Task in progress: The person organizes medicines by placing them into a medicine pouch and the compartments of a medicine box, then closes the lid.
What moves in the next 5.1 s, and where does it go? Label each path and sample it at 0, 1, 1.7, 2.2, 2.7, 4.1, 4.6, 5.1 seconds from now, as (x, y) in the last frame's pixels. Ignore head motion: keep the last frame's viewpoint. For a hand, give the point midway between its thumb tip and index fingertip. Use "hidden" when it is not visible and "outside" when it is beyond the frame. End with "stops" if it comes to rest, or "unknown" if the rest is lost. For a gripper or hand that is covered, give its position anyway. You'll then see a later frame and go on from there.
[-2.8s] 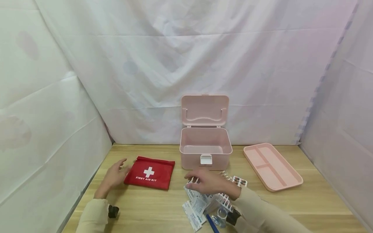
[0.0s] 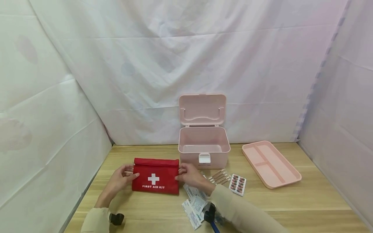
red first aid pouch: (156, 176) (162, 177) (163, 177) (162, 177) (162, 176) (165, 176) stops
left hand: (135, 171) (148, 169) (152, 176) (153, 179) (155, 177) stops
right hand: (175, 176) (183, 176) (180, 171) (165, 184) (163, 192) (181, 188) (200, 179) (204, 181)

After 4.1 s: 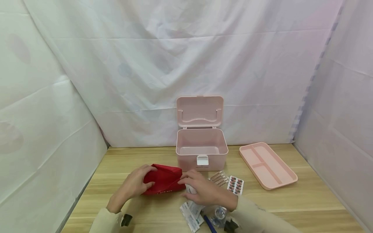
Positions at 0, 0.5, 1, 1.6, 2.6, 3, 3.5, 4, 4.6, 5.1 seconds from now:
red first aid pouch: (163, 179) (164, 179) (164, 179) (164, 179) (164, 179) (164, 179) (167, 176) (171, 171) stops
white gauze packet with blue label: hidden (204, 192) (203, 192) (204, 192) (214, 182) (218, 180) (213, 174) (206, 163) (183, 151) (172, 157)
left hand: (155, 178) (155, 178) (155, 178) (155, 178) (155, 178) (156, 177) (159, 174) (163, 169) (166, 168) (167, 165)
right hand: (180, 191) (198, 182) (203, 183) (203, 186) (213, 173) (215, 170) (211, 164) (205, 155) (182, 144) (171, 153)

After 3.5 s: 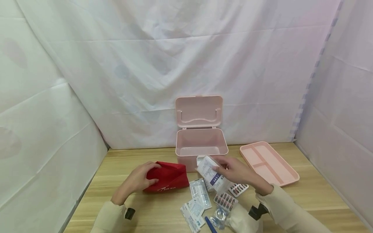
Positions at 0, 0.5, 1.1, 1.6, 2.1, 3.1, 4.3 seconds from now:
red first aid pouch: (167, 177) (171, 172) (173, 171) (172, 173) (170, 172) stops
white gauze packet with blue label: (213, 174) (205, 163) (182, 152) (171, 158) (166, 166) (164, 172) (167, 172)
left hand: (158, 176) (163, 170) (166, 169) (167, 166) (168, 168) stops
right hand: (211, 165) (204, 155) (181, 144) (170, 154) (167, 164) (167, 175) (169, 172)

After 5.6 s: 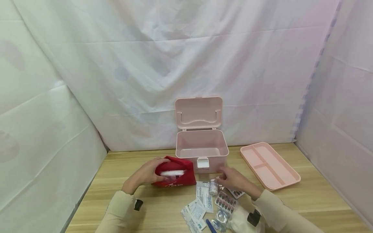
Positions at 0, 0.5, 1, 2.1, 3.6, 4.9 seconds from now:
small wrapped bandage roll: (213, 188) (212, 187) (210, 186) (209, 182) (191, 170) (169, 174)
right hand: (216, 179) (216, 183) (209, 185) (206, 180) (187, 168) (166, 175)

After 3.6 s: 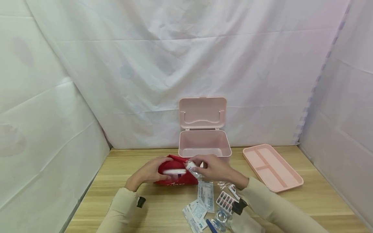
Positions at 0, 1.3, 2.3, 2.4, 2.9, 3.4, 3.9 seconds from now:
small wrapped bandage roll: (194, 170) (171, 173) (169, 176) (169, 176) (170, 176) (175, 178) (175, 178)
right hand: (190, 168) (168, 174) (169, 181) (170, 181) (171, 181) (176, 175) (190, 179)

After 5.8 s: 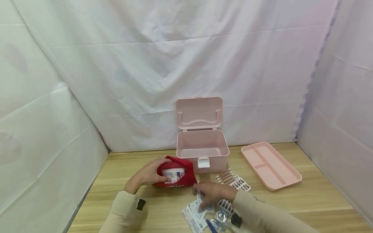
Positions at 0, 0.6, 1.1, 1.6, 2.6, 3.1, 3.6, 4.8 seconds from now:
small square wipe sachet: (197, 209) (196, 207) (196, 205) (196, 204) (199, 195) (195, 192) (188, 179) (168, 173)
right hand: (196, 205) (196, 204) (196, 202) (196, 203) (198, 194) (195, 191) (187, 178) (166, 171)

